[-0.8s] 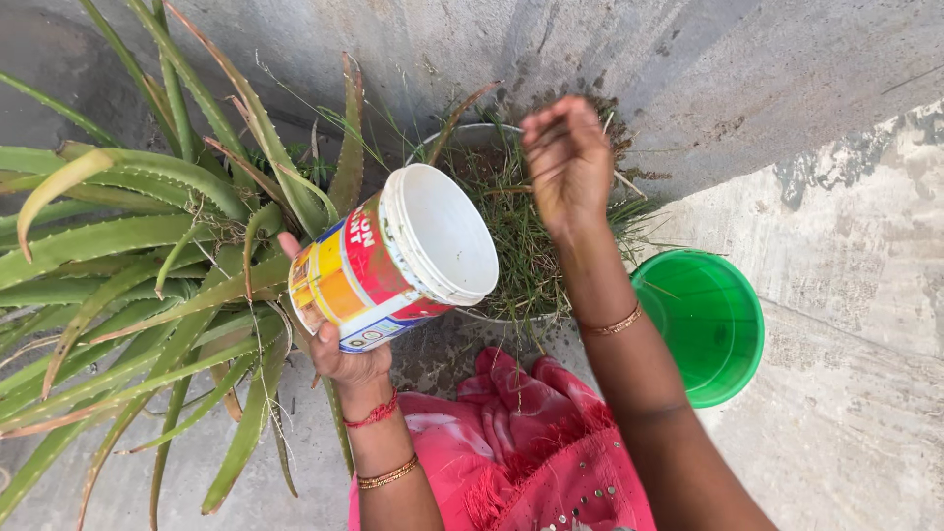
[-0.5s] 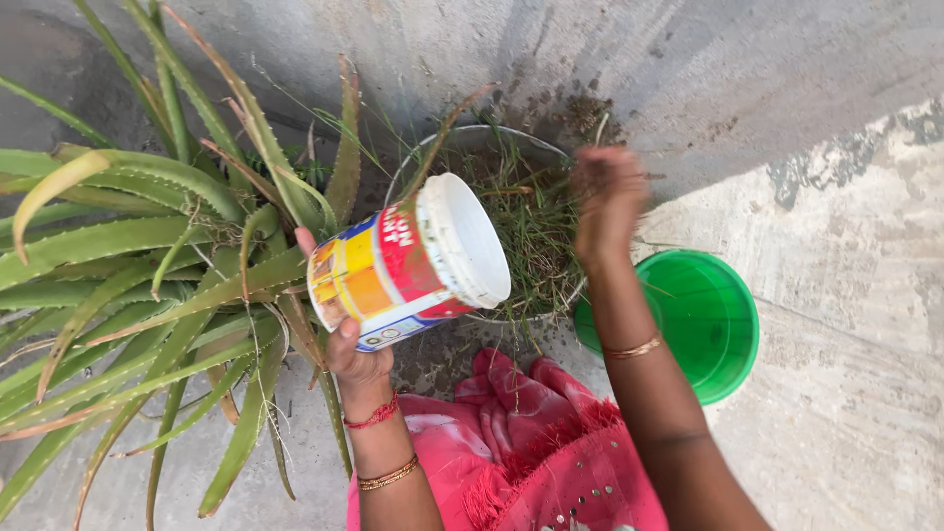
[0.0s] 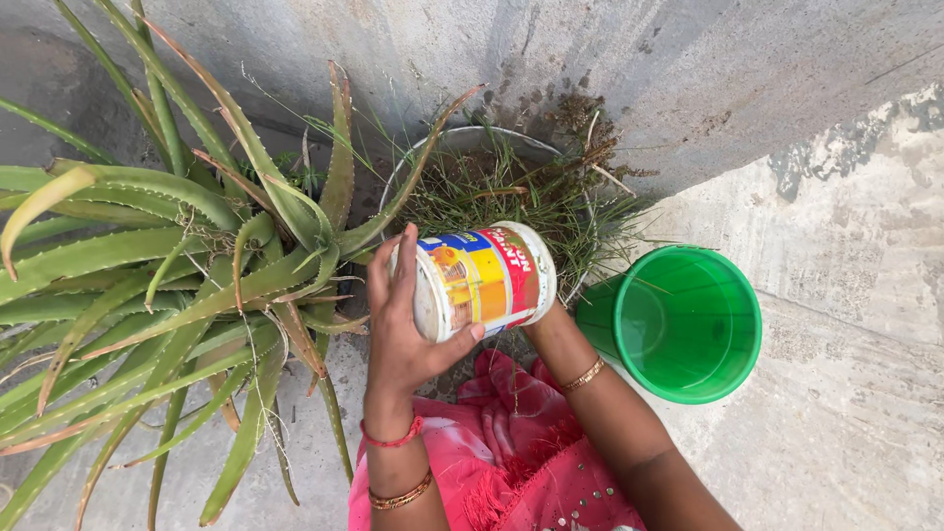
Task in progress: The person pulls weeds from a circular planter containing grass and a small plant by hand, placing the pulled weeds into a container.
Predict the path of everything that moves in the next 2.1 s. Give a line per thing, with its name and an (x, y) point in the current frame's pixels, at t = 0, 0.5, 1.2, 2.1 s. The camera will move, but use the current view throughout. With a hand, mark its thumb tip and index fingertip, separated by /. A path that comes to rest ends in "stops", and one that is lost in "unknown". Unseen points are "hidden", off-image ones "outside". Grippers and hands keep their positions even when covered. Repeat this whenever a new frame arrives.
small white paint tub with colorful label: (479, 282) (381, 274) (487, 248) (674, 309)
left hand: (480, 327)/(405, 228) (324, 344)/(292, 257) (475, 293)/(400, 217) (438, 273)/(420, 245)
right hand: (492, 236)/(465, 240) (510, 115)/(504, 122) (546, 255)/(535, 249) (721, 308)/(717, 303)

